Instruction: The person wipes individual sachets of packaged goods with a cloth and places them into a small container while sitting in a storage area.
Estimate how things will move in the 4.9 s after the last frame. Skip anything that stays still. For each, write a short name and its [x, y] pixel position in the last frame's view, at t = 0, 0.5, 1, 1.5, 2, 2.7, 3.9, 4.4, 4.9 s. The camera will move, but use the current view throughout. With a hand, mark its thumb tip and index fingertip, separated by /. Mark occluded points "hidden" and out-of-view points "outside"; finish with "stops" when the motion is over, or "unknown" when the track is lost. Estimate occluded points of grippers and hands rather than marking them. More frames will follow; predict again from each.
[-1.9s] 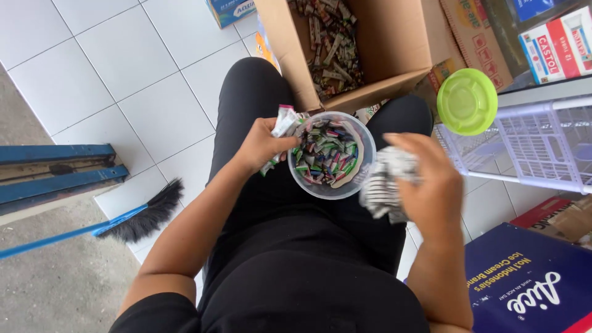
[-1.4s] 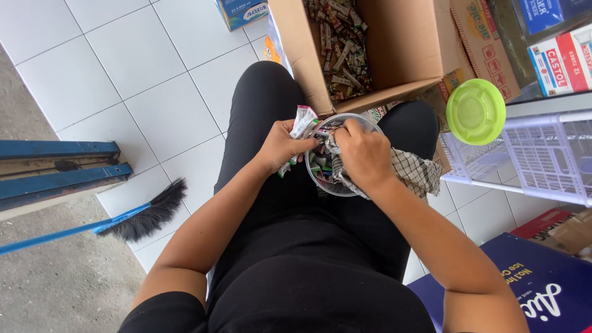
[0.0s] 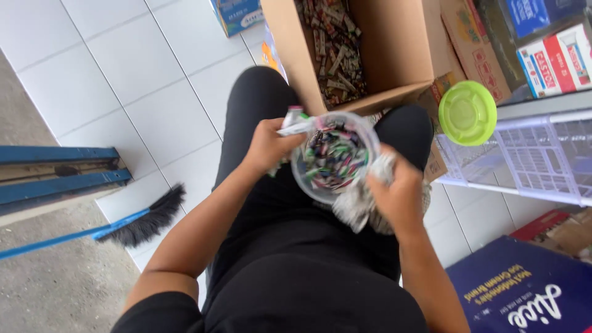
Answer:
checkered cloth: [368, 194] [380, 189] [347, 180] [364, 174] [361, 193] [416, 213] [375, 193] [387, 190] [382, 193]
green and white sachet: [287, 139] [286, 142] [312, 144] [335, 151] [339, 157] hidden [378, 154] [357, 175] [358, 175]
pink and white sachet: [299, 126] [296, 137] [303, 141] [328, 141] [332, 156] [343, 152] [366, 142] [346, 179] [341, 181]
left hand: [303, 140]/[302, 137] [304, 145]/[303, 144] [305, 151]/[306, 125] [345, 166]/[346, 169] [347, 173]/[345, 172] [333, 158]/[343, 141] [372, 151]/[372, 165] [364, 193]/[369, 186] [356, 189]/[354, 201]
right hand: [370, 171]/[376, 148] [380, 164]/[389, 138] [334, 151]/[332, 136] [378, 154]/[392, 112] [360, 175]/[353, 154] [433, 200]/[435, 176] [372, 175]/[379, 145] [394, 166]/[397, 156] [386, 168]/[392, 157]

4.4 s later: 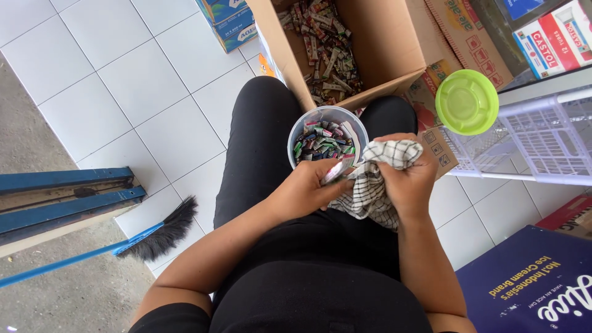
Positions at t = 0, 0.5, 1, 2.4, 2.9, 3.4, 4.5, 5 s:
checkered cloth: [376, 181] [372, 184] [405, 195] [375, 184] [351, 179] [395, 169] [393, 211] [388, 212]
clear plastic container of sachets: [327, 144] [327, 144] [327, 144] [328, 158] [327, 158] [326, 155] [336, 152] [336, 152]
green and white sachet: [344, 168] [345, 169] [390, 164] [348, 138] [335, 133] hidden hidden hidden
pink and white sachet: [332, 173] [329, 176] [320, 150] [297, 135] [299, 134] [296, 133] [367, 208] [361, 217]
left hand: [350, 184]/[355, 178] [343, 182]/[343, 194] [324, 162]/[341, 143] [304, 141]/[299, 144] [305, 140]/[298, 144] [303, 139]/[298, 146] [354, 224]/[353, 218] [354, 231]/[360, 213]
right hand: [380, 157]/[381, 146] [373, 160]/[377, 148] [425, 179]/[428, 163] [367, 164]/[361, 143] [348, 150]/[346, 140] [344, 143]/[344, 136] [385, 205]/[382, 186] [381, 221]/[367, 192]

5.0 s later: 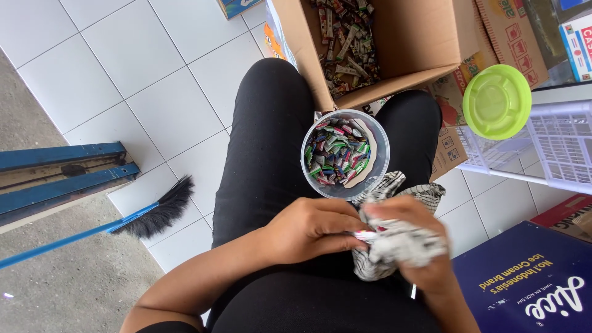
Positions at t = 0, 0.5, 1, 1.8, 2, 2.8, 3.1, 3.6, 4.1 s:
checkered cloth: [396, 233] [375, 215] [392, 191] [372, 163] [365, 162] [405, 172] [407, 181] stops
clear plastic container of sachets: [344, 154] [344, 154] [344, 154] [330, 149] [338, 149] [341, 153] stops
pink and white sachet: [366, 236] [320, 181] [376, 151] [351, 123] [347, 120] hidden hidden hidden hidden
left hand: [358, 251]/[366, 232] [330, 198]/[336, 192] [317, 166]/[315, 134] [304, 134]/[312, 111] [306, 153]/[312, 117] [306, 171]/[309, 123] [305, 171]/[308, 123] [306, 171]/[310, 122] [301, 160]/[316, 117]
right hand: [387, 242]/[375, 208] [360, 215]/[355, 194] [400, 174]/[398, 152] [369, 128]/[376, 121] [367, 127]/[371, 121] [347, 136]/[343, 126] [354, 167]/[346, 129] [348, 156]/[342, 125] [329, 155]/[313, 140]

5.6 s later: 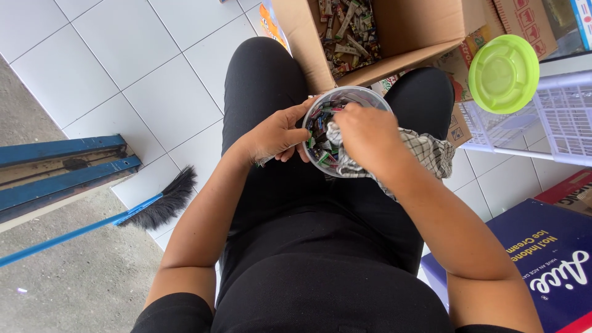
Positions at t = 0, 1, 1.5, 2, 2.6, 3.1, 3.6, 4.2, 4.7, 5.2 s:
checkered cloth: [418, 154] [388, 164] [413, 164] [416, 162] [416, 155] [410, 169] [411, 168] [411, 170] [409, 168] [411, 162]
right hand: [351, 129]/[342, 125] [381, 135]/[367, 122] [348, 153]/[335, 145] [350, 147]/[348, 145] [355, 144]/[354, 141] [397, 142]/[399, 120] [344, 156]/[342, 151] [342, 155]/[341, 145] [345, 145]/[342, 121] [340, 126]/[342, 101]

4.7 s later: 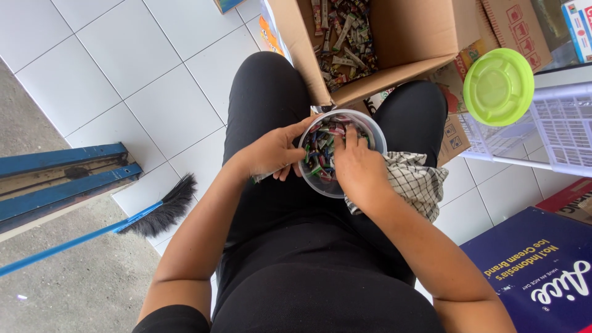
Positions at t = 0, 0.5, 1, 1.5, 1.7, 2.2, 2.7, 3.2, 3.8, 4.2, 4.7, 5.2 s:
checkered cloth: [410, 182] [412, 176] [407, 177] [376, 181] [371, 179] [372, 184] [372, 179] [375, 188] [417, 203] [393, 192] [387, 196] [379, 202]
green and white sachet: [261, 176] [259, 177] [262, 177] [260, 177] [257, 177] [258, 180] [259, 178] [261, 182] [252, 183] [327, 152] [329, 157] [332, 163]
pink and white sachet: [314, 111] hidden hidden hidden hidden hidden hidden hidden hidden [326, 162] [284, 234] hidden
left hand: [302, 155]/[318, 112] [301, 154]/[318, 112] [300, 154]/[316, 113] [298, 152]/[314, 114] [297, 153]/[312, 116] [296, 155]/[312, 116] [297, 155]/[313, 116] [296, 158]/[311, 117] [288, 136]/[291, 112] [319, 112]/[330, 104] [354, 187]/[358, 183] [307, 153]/[318, 154]
right hand: [346, 159]/[343, 135] [341, 140]/[343, 116] [341, 146]/[342, 127] [331, 150]/[332, 125] [331, 149]/[334, 136] [334, 153]/[328, 127] [333, 156]/[326, 139] [338, 157]/[323, 131] [415, 196]/[408, 147] [318, 184]/[328, 162] [342, 208]/[339, 184] [366, 178]/[358, 176]

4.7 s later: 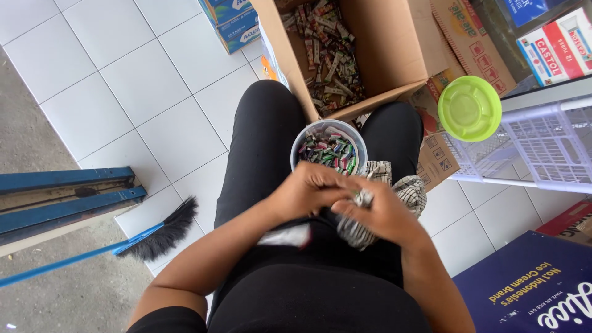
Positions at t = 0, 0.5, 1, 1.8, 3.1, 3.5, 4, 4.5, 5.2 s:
checkered cloth: [379, 199] [372, 204] [369, 207] [374, 213] [368, 222] [366, 221] [358, 208] [352, 218] [389, 204]
green and white sachet: [325, 165] [328, 170] [327, 178] [328, 175] hidden hidden hidden hidden hidden
pink and white sachet: [285, 237] hidden hidden hidden [280, 204] [341, 183] [327, 173] [329, 176] [320, 171]
left hand: [348, 190]/[352, 187] [305, 161]/[315, 162] [305, 181]/[311, 176] [312, 171]/[308, 163] [270, 150]/[266, 140] [320, 168]/[335, 165] [314, 161]/[329, 159] [318, 166]/[335, 161] [299, 156]/[315, 151]
right hand: [338, 210]/[335, 189] [359, 182]/[352, 182] [343, 193]/[340, 177] [361, 205]/[351, 181] [289, 230]/[281, 191] [338, 193]/[341, 182] [348, 169]/[349, 149] [341, 195]/[342, 180] [394, 175]/[395, 156]

